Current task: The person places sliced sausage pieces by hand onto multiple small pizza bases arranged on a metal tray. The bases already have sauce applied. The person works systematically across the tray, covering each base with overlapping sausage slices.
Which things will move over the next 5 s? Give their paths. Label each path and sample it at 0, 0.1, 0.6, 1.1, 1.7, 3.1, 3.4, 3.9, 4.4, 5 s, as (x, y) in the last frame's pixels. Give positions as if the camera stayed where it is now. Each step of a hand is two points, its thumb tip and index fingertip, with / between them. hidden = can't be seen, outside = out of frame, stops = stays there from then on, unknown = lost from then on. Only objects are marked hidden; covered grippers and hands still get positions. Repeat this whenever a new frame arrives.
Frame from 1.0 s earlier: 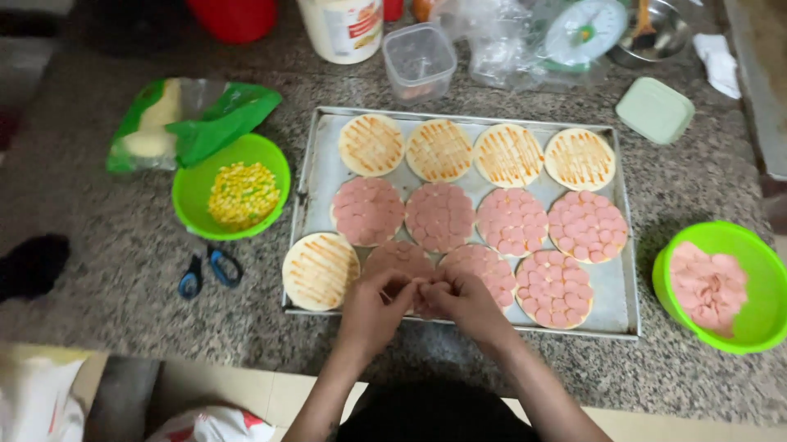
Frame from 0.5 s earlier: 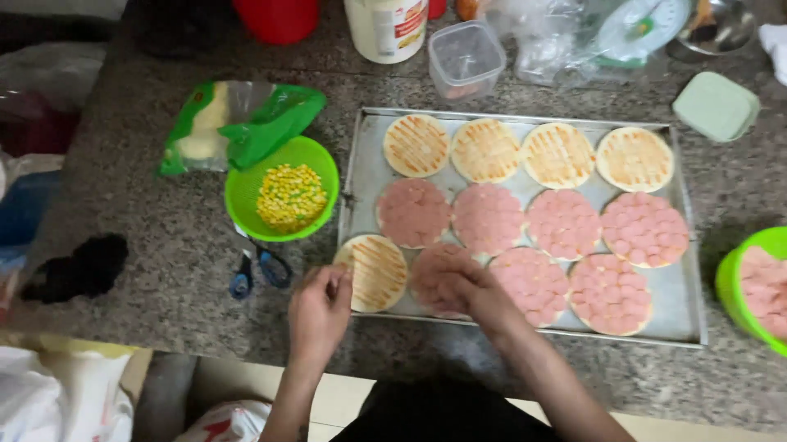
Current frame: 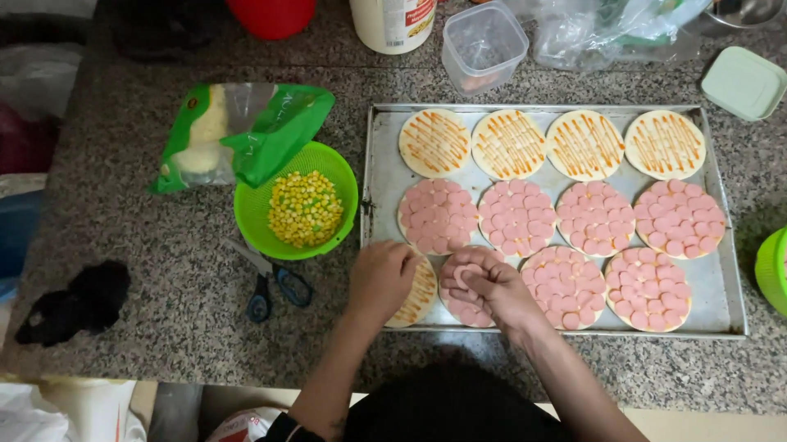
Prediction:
handful of pink sausage slices: (467, 275) (465, 274) (460, 270) (447, 269) (463, 276) (453, 283) (445, 287) (440, 284) (455, 291) (455, 298)
pink sausage slice: hidden hidden hidden (429, 264) (402, 265) stops
left hand: (415, 258)/(410, 263) (407, 252)/(399, 258) (408, 246)/(393, 253) (427, 262)/(422, 268) (406, 267)/(400, 271) (408, 281)/(402, 296) (400, 278)/(391, 292) (402, 276)/(391, 290) (381, 289)/(380, 291) (398, 293)/(389, 313)
right hand: (461, 274)/(452, 257) (458, 269)/(450, 256) (448, 264)/(444, 260) (439, 261)/(438, 265) (458, 259)/(457, 267) (451, 280)/(439, 274) (443, 283)/(440, 285) (443, 283)/(435, 283) (455, 293)/(439, 280) (445, 293)/(445, 297)

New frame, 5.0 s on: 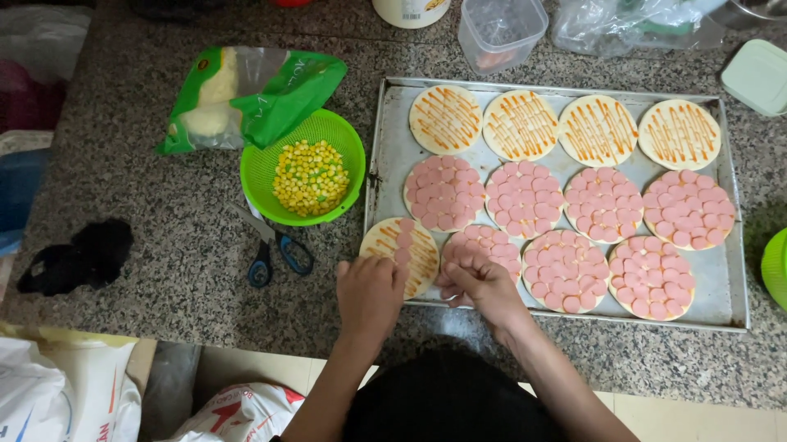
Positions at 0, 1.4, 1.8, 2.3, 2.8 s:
left hand: (400, 264)/(390, 283) (401, 284)/(392, 297) (422, 275)/(413, 284) (443, 257)/(434, 256) (384, 232)/(381, 235)
right hand: (447, 267)/(447, 271) (465, 248)/(445, 270) (477, 238)/(447, 237) (476, 210)/(436, 205) (433, 227)/(414, 229)

